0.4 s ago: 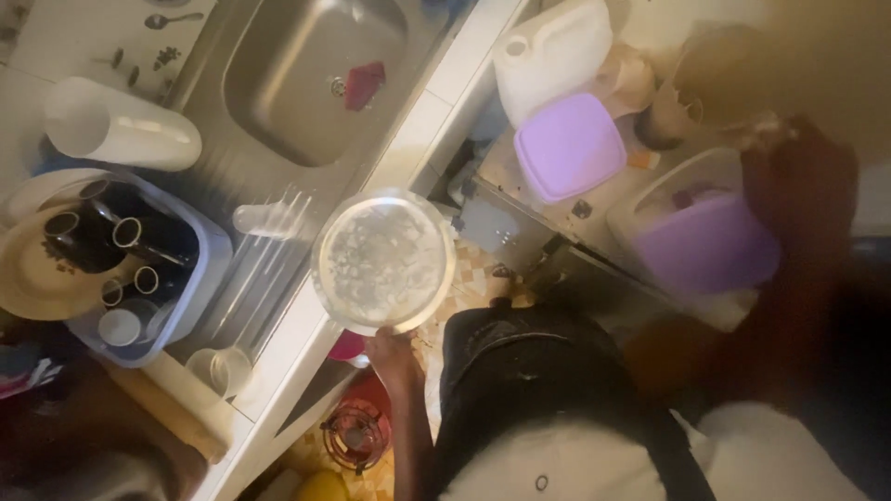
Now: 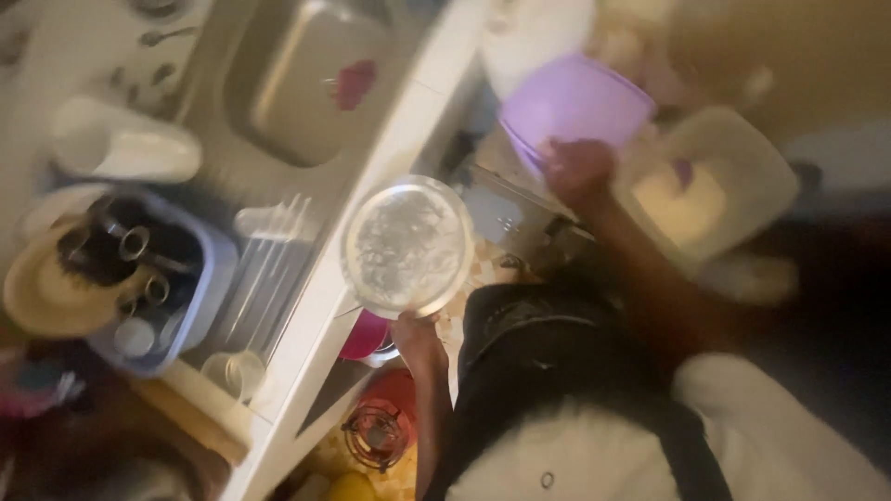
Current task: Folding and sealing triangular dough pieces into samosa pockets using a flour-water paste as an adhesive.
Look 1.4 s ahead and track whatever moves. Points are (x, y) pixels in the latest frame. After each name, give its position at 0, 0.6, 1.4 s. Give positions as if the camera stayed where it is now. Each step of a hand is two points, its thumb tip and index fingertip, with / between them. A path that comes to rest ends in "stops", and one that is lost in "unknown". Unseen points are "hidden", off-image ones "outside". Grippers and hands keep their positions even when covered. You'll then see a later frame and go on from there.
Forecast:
round steel plate: (406, 248) (409, 261) (427, 277)
small purple scoop: (682, 173) (686, 165) (707, 170)
left hand: (423, 315)/(422, 318) (426, 323)/(418, 329) (450, 348)/(453, 344)
right hand: (550, 153)/(555, 152) (706, 166)/(738, 153) (780, 198)/(778, 183)

